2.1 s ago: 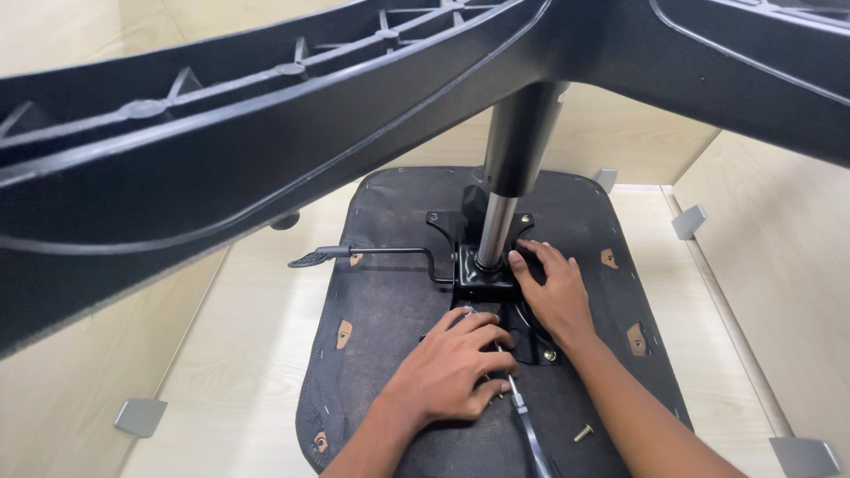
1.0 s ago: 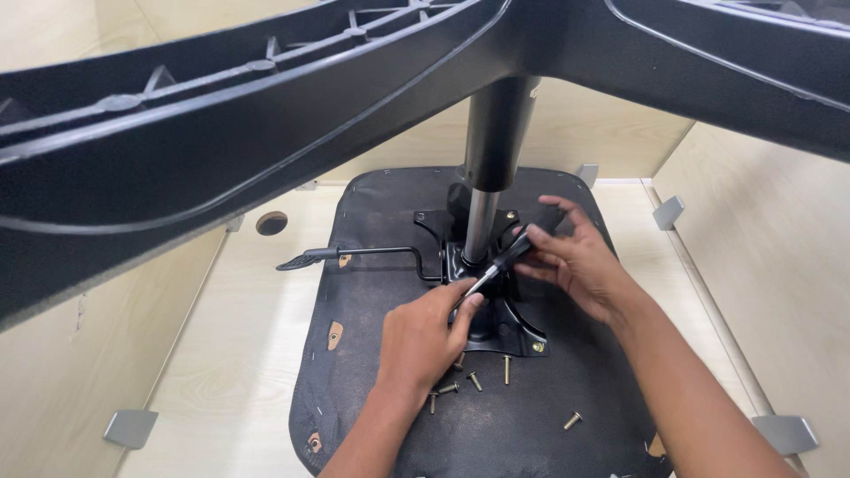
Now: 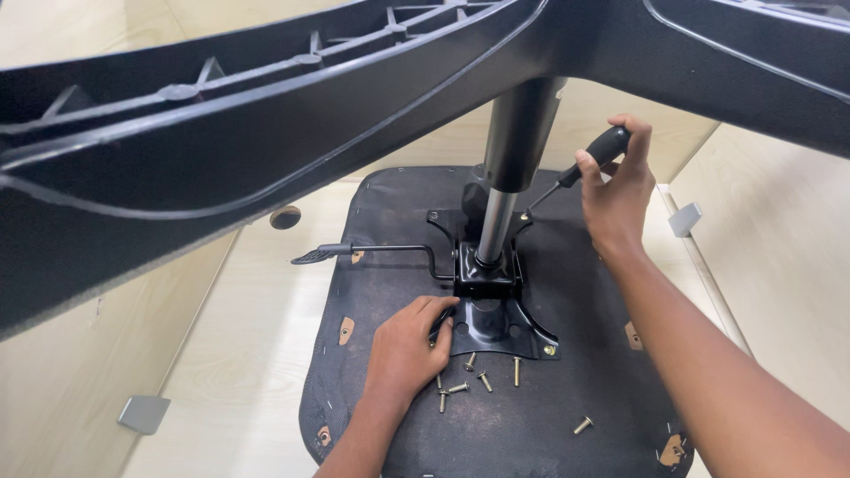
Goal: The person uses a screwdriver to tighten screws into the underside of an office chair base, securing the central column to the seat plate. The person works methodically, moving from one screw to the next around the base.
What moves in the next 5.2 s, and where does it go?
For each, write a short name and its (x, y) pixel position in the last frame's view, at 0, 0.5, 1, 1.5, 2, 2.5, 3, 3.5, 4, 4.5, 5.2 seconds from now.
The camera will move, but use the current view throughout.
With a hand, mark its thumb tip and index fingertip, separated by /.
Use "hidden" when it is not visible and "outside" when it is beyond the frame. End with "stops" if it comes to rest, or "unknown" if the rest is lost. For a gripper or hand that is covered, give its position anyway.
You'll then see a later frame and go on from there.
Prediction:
black-handled screwdriver: (579, 170) (566, 166) (554, 159) (550, 155) (550, 153) (549, 155) (548, 157) (625, 213) (582, 323) (565, 336) (563, 338)
short brass screw: (470, 361) (470, 361) (470, 361) (470, 361) (470, 361) (470, 361) (470, 361) (470, 361) (470, 361) (470, 361) (442, 261)
left hand: (448, 320)/(453, 303) (447, 319)/(452, 301) (447, 320)/(452, 302) (447, 320)/(452, 303) (446, 321)/(452, 303) (445, 322)/(452, 303) (441, 315)/(448, 301) (451, 364)/(440, 336) (455, 372)/(445, 350) (470, 374)/(472, 364) (468, 336)/(464, 328)
right hand: (580, 155)/(615, 124) (572, 150)/(594, 111) (563, 124)/(569, 96) (557, 114)/(563, 99) (559, 112)/(567, 92) (557, 116)/(565, 103) (554, 119)/(573, 111) (673, 170)/(677, 177) (599, 237)/(586, 242) (567, 258)/(557, 262) (560, 260)/(554, 264)

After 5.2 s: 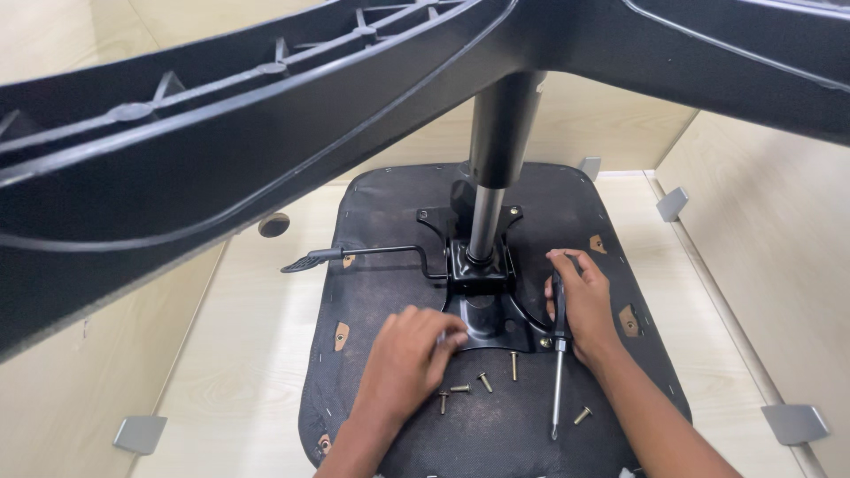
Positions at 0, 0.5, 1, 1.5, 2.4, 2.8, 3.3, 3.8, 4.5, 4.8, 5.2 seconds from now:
black-handled screwdriver: (559, 332) (560, 335) (557, 336) (551, 333) (549, 331) (550, 332) (550, 332) (565, 334) (494, 262) (497, 255) (432, 257)
short brass screw: (432, 261) (415, 210) (417, 207) (413, 206) (414, 204) (417, 206) (418, 207) (420, 208) stops
left hand: (462, 336)/(458, 328) (421, 214)/(412, 207) (418, 210)/(413, 208) (410, 205)/(410, 201) (416, 208)/(414, 197) (416, 206)/(409, 203) (418, 208)/(402, 201) (434, 202)/(412, 191) (519, 319)/(458, 282) (504, 308)/(454, 265) (443, 266)/(426, 247)
right hand: (552, 254)/(546, 258) (549, 256)/(543, 257) (542, 257)/(535, 261) (538, 255)/(531, 260) (537, 255)/(530, 259) (536, 255)/(529, 259) (536, 255)/(529, 258) (563, 246)/(534, 238) (476, 234)/(489, 202) (485, 235)/(498, 196) (497, 256)/(491, 225)

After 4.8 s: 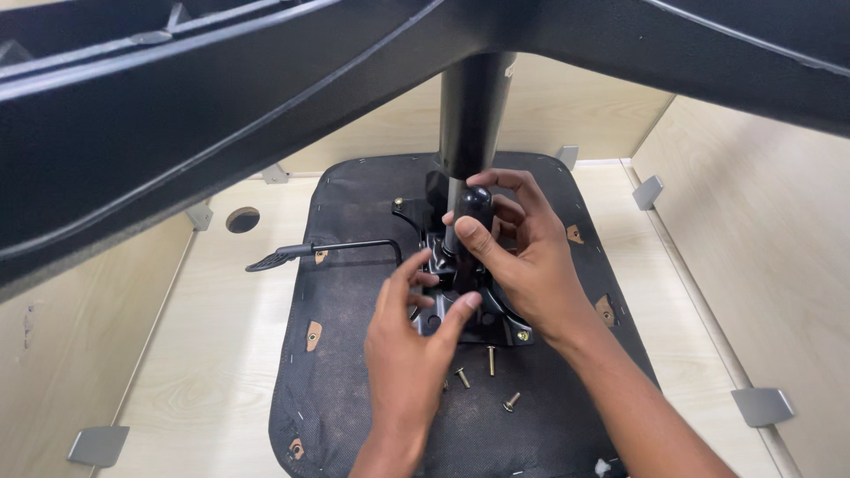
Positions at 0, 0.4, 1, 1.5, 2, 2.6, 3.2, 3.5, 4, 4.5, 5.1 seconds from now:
black-handled screwdriver: (469, 246) (404, 249) (329, 163) (333, 175) (348, 157) (377, 144) (382, 158) (383, 158) (381, 151) stops
left hand: (478, 300)/(428, 257) (416, 258)/(399, 239) (331, 159)/(267, 145) (339, 171)/(279, 161) (354, 159)/(303, 129) (377, 116)/(349, 104) (395, 140)/(358, 130) (377, 146)/(366, 114) (376, 125)/(357, 106) (368, 116)/(354, 106) (387, 117)/(366, 117)
right hand: (456, 225)/(470, 185) (468, 246)/(463, 215) (522, 284)/(528, 274) (523, 284)/(527, 277) (524, 284)/(527, 278) (523, 284)/(527, 281) stops

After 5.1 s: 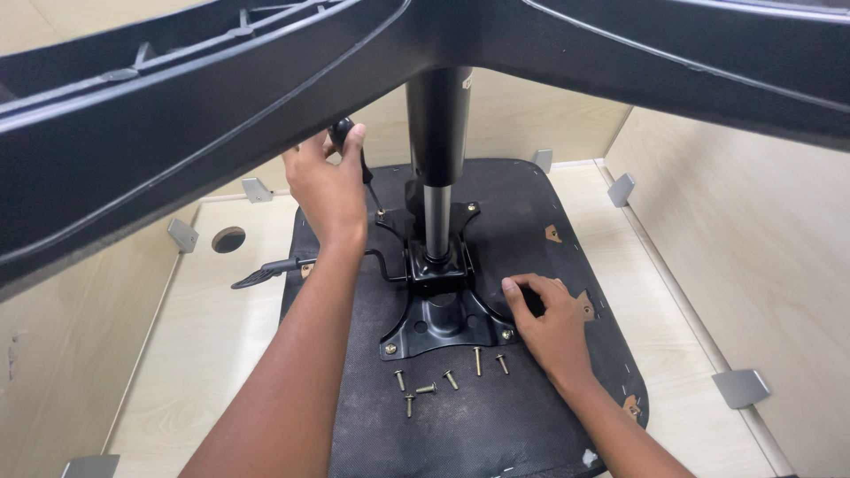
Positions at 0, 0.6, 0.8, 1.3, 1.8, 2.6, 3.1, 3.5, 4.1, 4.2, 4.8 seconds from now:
black-handled screwdriver: (360, 162) (362, 164) (355, 164) (353, 165) (340, 165) (341, 166) (341, 167) (351, 167) (342, 162) stops
left hand: (359, 130)/(340, 132) (360, 134)/(343, 131) (336, 129)/(331, 134) (342, 140)/(319, 133) (350, 141)/(318, 137) (350, 136)/(314, 137) (344, 135)/(321, 143) (334, 135)/(326, 131) (352, 139)/(336, 138) (356, 136)/(330, 134) (343, 139)/(329, 146)

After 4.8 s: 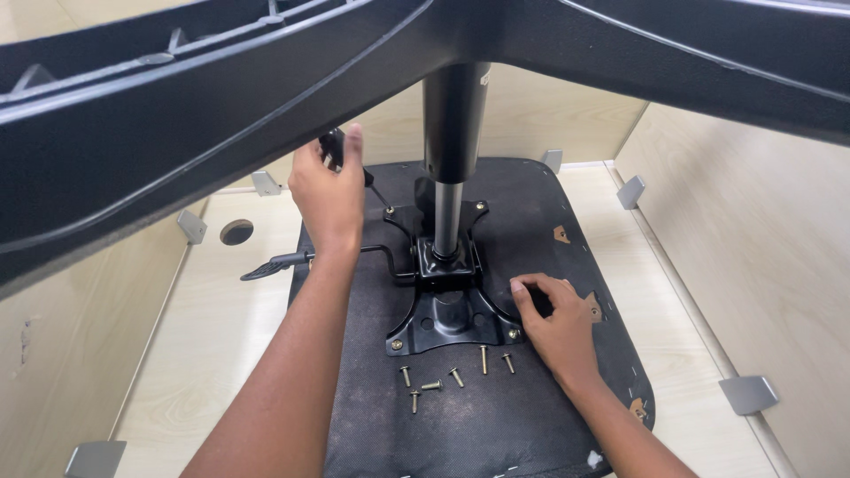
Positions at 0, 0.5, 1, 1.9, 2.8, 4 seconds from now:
left hand: (353, 135)/(339, 141) (348, 130)/(342, 123) (352, 144)/(339, 130) (350, 142)/(329, 132) (350, 146)/(335, 133) (367, 140)/(352, 124)

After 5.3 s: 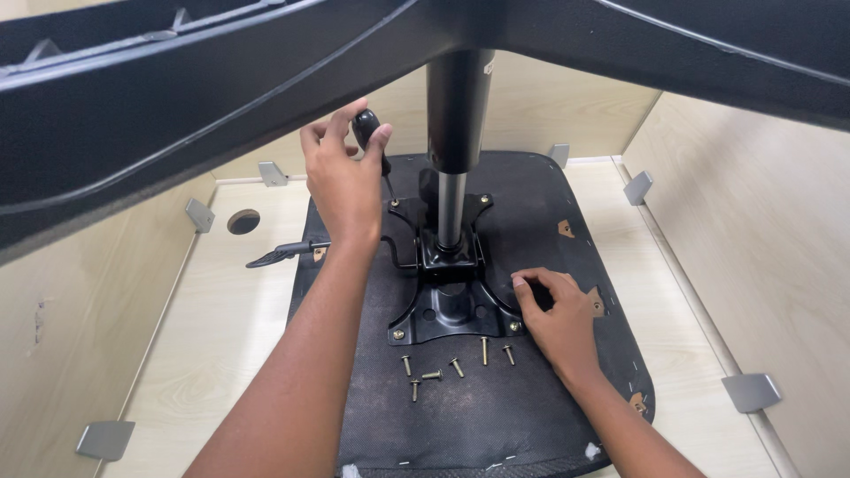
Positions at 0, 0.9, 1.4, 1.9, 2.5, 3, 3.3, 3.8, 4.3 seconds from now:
black-handled screwdriver: (379, 151) (368, 152) (370, 154) (372, 154) (368, 152) (369, 159) stops
left hand: (385, 133)/(363, 112) (353, 125)/(343, 113) (364, 126)/(347, 111) (358, 124)/(355, 110) (364, 125)/(355, 112) (371, 130)/(346, 121) (365, 128)/(344, 122) stops

